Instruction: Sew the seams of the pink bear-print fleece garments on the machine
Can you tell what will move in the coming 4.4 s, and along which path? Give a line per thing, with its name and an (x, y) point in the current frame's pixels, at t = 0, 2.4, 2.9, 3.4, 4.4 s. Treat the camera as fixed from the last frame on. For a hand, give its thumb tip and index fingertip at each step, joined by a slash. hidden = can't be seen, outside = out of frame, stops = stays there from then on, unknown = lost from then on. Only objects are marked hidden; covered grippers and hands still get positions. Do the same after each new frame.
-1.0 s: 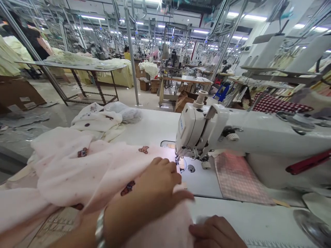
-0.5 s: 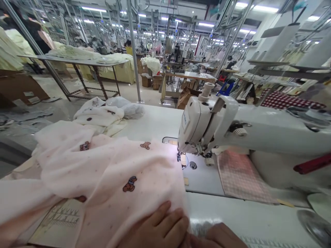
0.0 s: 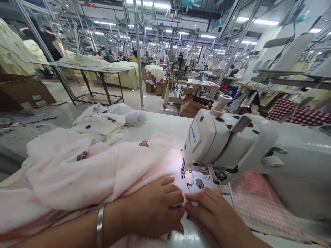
pink bear-print fleece garment: (111, 172) hidden (105, 242) (103, 221) (98, 220)

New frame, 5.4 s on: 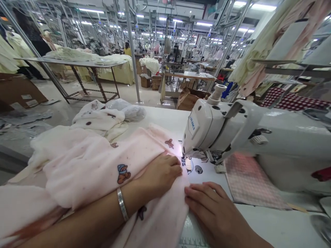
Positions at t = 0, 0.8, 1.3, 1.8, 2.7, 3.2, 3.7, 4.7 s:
pink bear-print fleece garment: (116, 176) (112, 178) (120, 178) (105, 187) (113, 185) (109, 174) (115, 162) (133, 185)
right hand: (197, 205)/(185, 201) (102, 245)/(83, 231) (191, 234)/(179, 215) (180, 217)/(173, 193) (195, 174)/(194, 176) unknown

